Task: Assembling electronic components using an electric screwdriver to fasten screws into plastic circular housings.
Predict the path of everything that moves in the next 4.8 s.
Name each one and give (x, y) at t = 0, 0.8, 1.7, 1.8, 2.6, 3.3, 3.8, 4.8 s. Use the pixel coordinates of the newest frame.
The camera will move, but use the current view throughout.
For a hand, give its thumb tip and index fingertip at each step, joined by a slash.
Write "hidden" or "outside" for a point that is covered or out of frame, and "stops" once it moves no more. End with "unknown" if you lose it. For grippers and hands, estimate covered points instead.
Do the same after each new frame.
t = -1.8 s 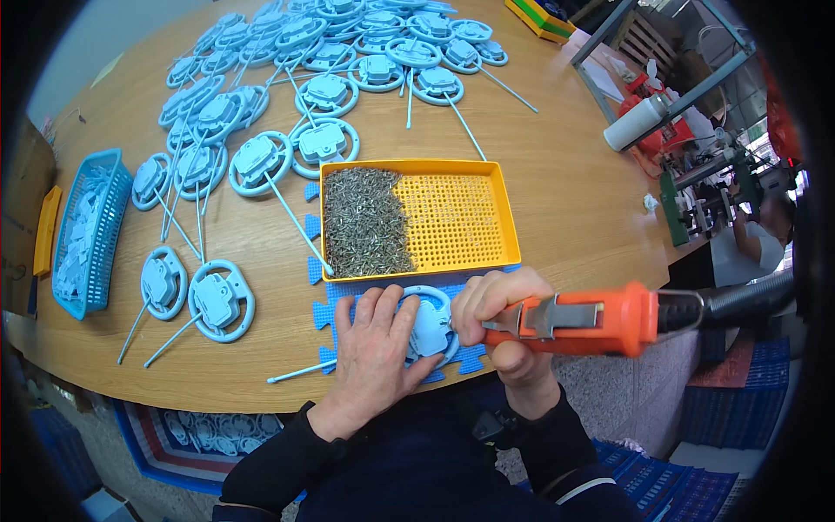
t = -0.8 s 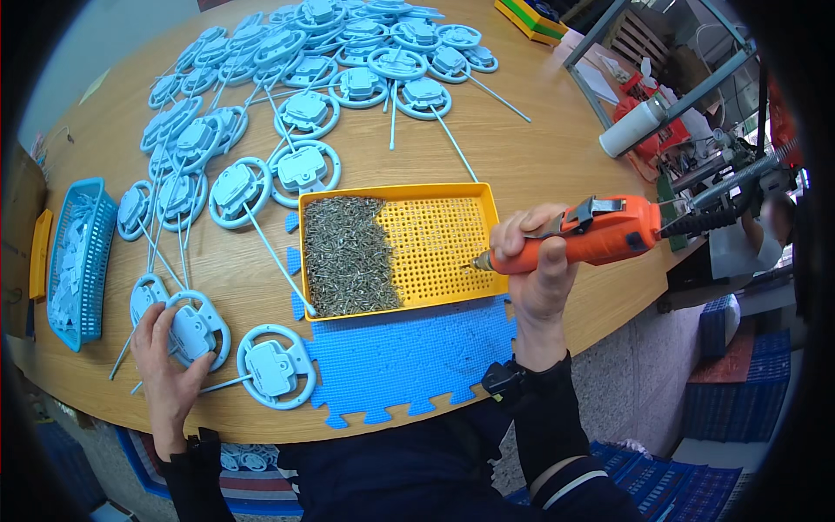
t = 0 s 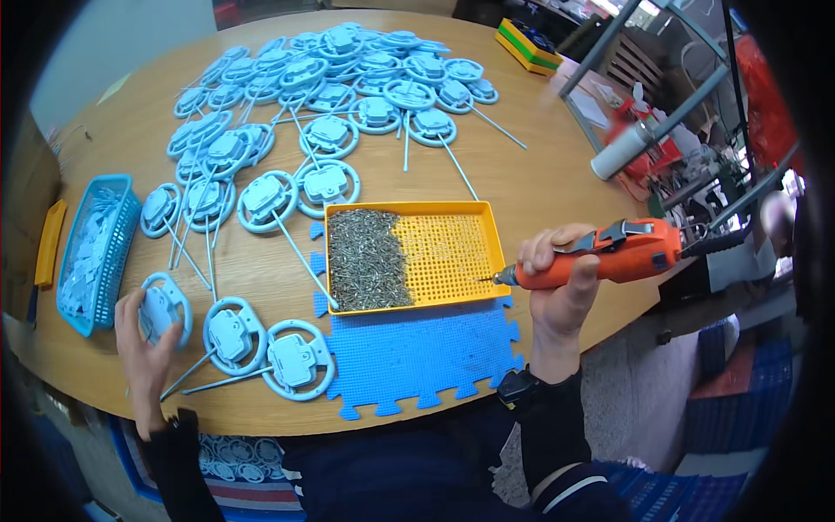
orange electric screwdriver: (600, 256) (527, 330) (606, 346) (601, 343) (538, 372) (546, 334) (529, 314) (600, 295)
blue plastic wheel housing with rod: (298, 359) (298, 359) (298, 359) (298, 359) (298, 359) (254, 339) hidden hidden
blue plastic wheel housing with rod: (234, 335) (234, 335) (234, 335) (234, 335) (234, 335) (194, 329) (100, 368) (100, 368)
blue plastic wheel housing with rod: (164, 311) hidden (424, 364) (418, 364) (403, 357) (288, 365) hidden hidden
blue plastic wheel housing with rod: (227, 151) (227, 151) (227, 151) (227, 151) (227, 151) (227, 151) (227, 151) (226, 222)
left hand: (176, 333)/(150, 296) (397, 369)/(393, 365) (427, 395)/(409, 342) (426, 392)/(405, 337) (422, 383)/(405, 337) (320, 388)/(286, 315) (179, 415)/(143, 374) (237, 258)/(231, 200)
right hand: (595, 269)/(564, 239) (495, 381)/(482, 320) (562, 395)/(518, 348) (569, 388)/(524, 336) (459, 423)/(452, 359) (554, 363)/(511, 320) (537, 342)/(494, 302) (574, 328)/(550, 284)

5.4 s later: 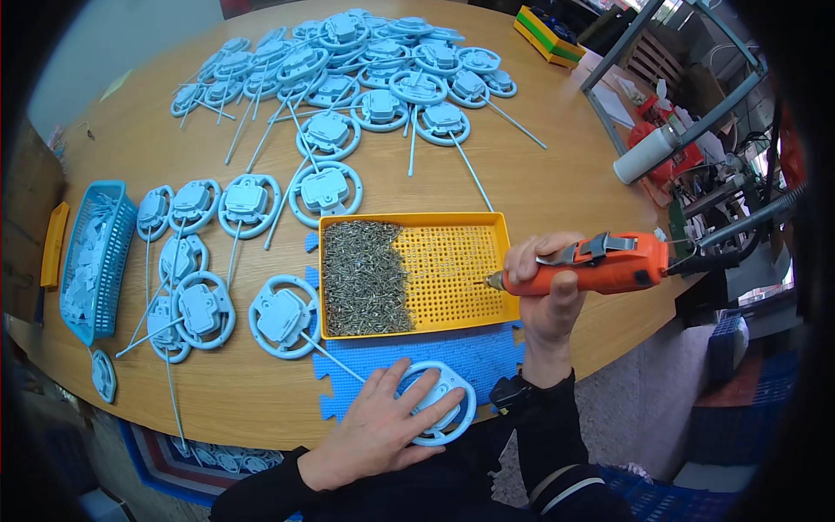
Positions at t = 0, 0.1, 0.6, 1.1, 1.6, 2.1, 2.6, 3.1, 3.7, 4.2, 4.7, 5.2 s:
orange electric screwdriver: (587, 266) (581, 260) (582, 260) (584, 263) (559, 376) (538, 383) (544, 387) (531, 416) (610, 291) (577, 265) (582, 271) (567, 399)
blue plastic wheel housing with rod: (284, 316) (284, 316) (284, 316) (284, 316) (284, 316) (284, 316) (284, 316) (284, 316) (284, 316) (283, 290) (422, 404) (410, 385)
blue plastic wheel housing with rod: (434, 402) (428, 402) (400, 386) (404, 382) (403, 378) (403, 377) (404, 377) (403, 378) (263, 378) (240, 379) stops
left hand: (440, 445)/(462, 395) (434, 445)/(453, 395) (404, 433)/(425, 382) (409, 423)/(396, 366) (422, 403)/(394, 353) (421, 406)/(396, 355) (421, 407)/(397, 356) (420, 405)/(396, 354) (290, 387)/(247, 320) (289, 316)/(255, 268) (409, 439)/(425, 382) (420, 412)/(396, 362)
right hand: (572, 285)/(542, 246) (570, 279)/(539, 242) (568, 279)/(536, 250) (569, 279)/(538, 248) (538, 431)/(483, 363) (518, 445)/(475, 369) (513, 454)/(475, 371) (467, 460)/(445, 388) (610, 306)/(569, 269) (557, 285)/(537, 245) (561, 290)/(541, 250) (539, 456)/(497, 377)

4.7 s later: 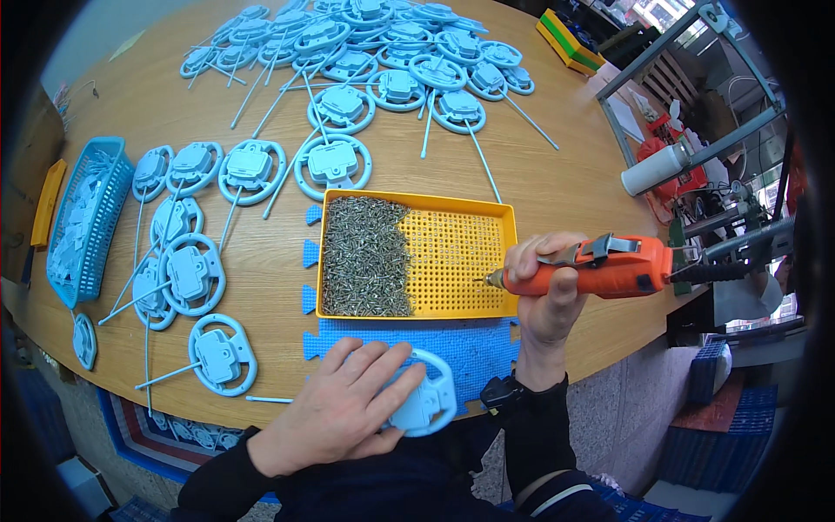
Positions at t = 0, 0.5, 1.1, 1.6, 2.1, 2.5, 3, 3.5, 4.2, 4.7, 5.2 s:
orange electric screwdriver: (591, 268) (576, 393) (539, 424) (572, 389) (561, 370) (598, 332) (588, 285) (582, 278) (597, 424) (593, 459) (589, 466)
blue plastic wheel housing with rod: (415, 393) (402, 370) (400, 370) (255, 405) hidden hidden hidden hidden hidden hidden hidden
blue plastic wheel housing with rod: (222, 354) (222, 354) (222, 354) (197, 364) hidden hidden hidden hidden hidden hidden hidden
blue plastic wheel housing with rod: (194, 168) (194, 168) (194, 168) (194, 168) (194, 168) (218, 182) (240, 207) (302, 279) (389, 381) stops
blue plastic wheel housing with rod: (153, 172) (153, 172) (153, 172) (153, 172) (153, 172) (179, 164) (197, 176) stops
left hand: (397, 429)/(420, 370) (409, 401)/(388, 348) (410, 399)/(390, 348) (269, 429)/(240, 382) (187, 236)/(156, 184) (212, 204)/(199, 159) (229, 237)/(223, 175) (254, 320)/(281, 250) (403, 393)/(403, 381) (401, 420)/(405, 413) (403, 417)/(407, 410)
right hand: (570, 283)/(550, 243) (544, 451)/(503, 367) (467, 467)/(454, 391) (571, 435)/(527, 366) (542, 418)/(505, 344) (573, 362)/(548, 300) (566, 303)/(542, 255) (560, 293)/(543, 255) (599, 479)/(535, 405) (595, 509)/(533, 449) (571, 521)/(517, 454)

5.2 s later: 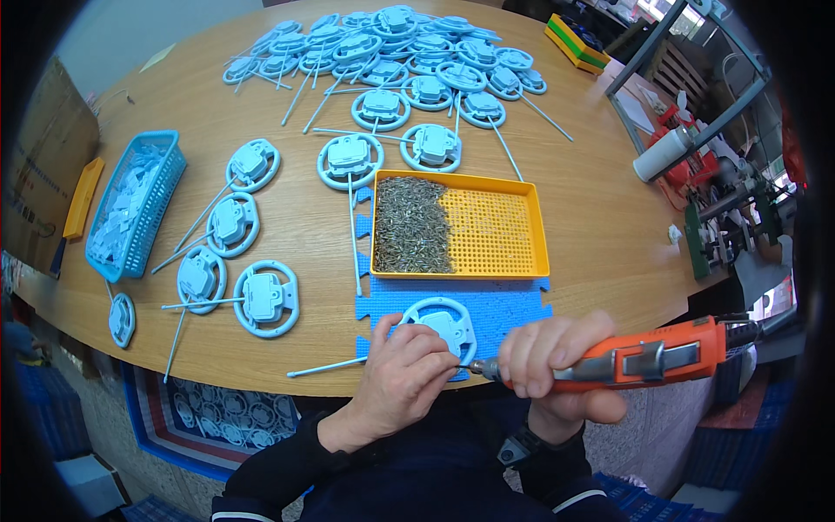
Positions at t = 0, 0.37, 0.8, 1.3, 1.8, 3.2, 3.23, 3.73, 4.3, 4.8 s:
orange electric screwdriver: (626, 359) (593, 330) (575, 329) (631, 271) (596, 212) (576, 315) (577, 317) (553, 299) (566, 279) (558, 240)
blue plastic wheel housing with rod: (437, 333) (439, 337) (440, 335) (352, 331) (329, 336) (329, 336) (329, 336) (329, 336) hidden hidden
blue plastic wheel housing with rod: (265, 299) (265, 299) (265, 299) (265, 299) (264, 279) (434, 336) (434, 337) (424, 332) hidden hidden
left hand: (449, 371)/(453, 361) (449, 368)/(440, 314) (450, 363)/(436, 307) (362, 364)/(339, 296) (267, 307)/(260, 254) (449, 365)/(432, 312) (449, 365)/(432, 312) (439, 362)/(422, 313) (247, 435)/(215, 407) (327, 386)/(321, 388)
right hand: (621, 422)/(562, 356) (568, 380)/(528, 314) (521, 371)/(501, 314) (623, 295)/(588, 255) (583, 219)/(560, 203) (550, 362)/(508, 308) (548, 364)/(508, 309) (520, 352)/(494, 303) (555, 301)/(532, 264) (536, 265)/(535, 208)

